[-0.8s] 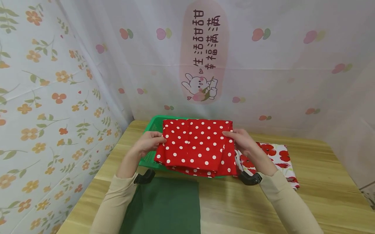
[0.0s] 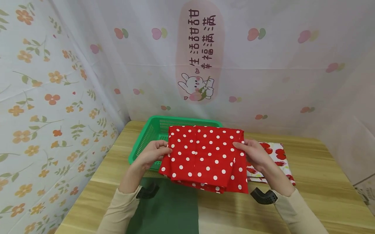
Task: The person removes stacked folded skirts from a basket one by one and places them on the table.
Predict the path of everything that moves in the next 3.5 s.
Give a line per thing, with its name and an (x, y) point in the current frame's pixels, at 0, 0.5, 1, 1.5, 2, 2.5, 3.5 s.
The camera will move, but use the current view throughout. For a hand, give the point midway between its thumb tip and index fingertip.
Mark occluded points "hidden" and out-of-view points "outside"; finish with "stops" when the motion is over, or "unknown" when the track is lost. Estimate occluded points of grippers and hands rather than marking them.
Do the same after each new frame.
red skirt with white polka dots: (205, 158) (216, 166) (229, 175) (242, 185) (253, 193) (261, 199) (272, 212)
left hand: (174, 150) (183, 156) (195, 164) (208, 172) (218, 181) (226, 189) (239, 211)
right hand: (236, 145) (249, 154) (263, 164) (278, 174) (290, 183) (297, 193) (310, 215)

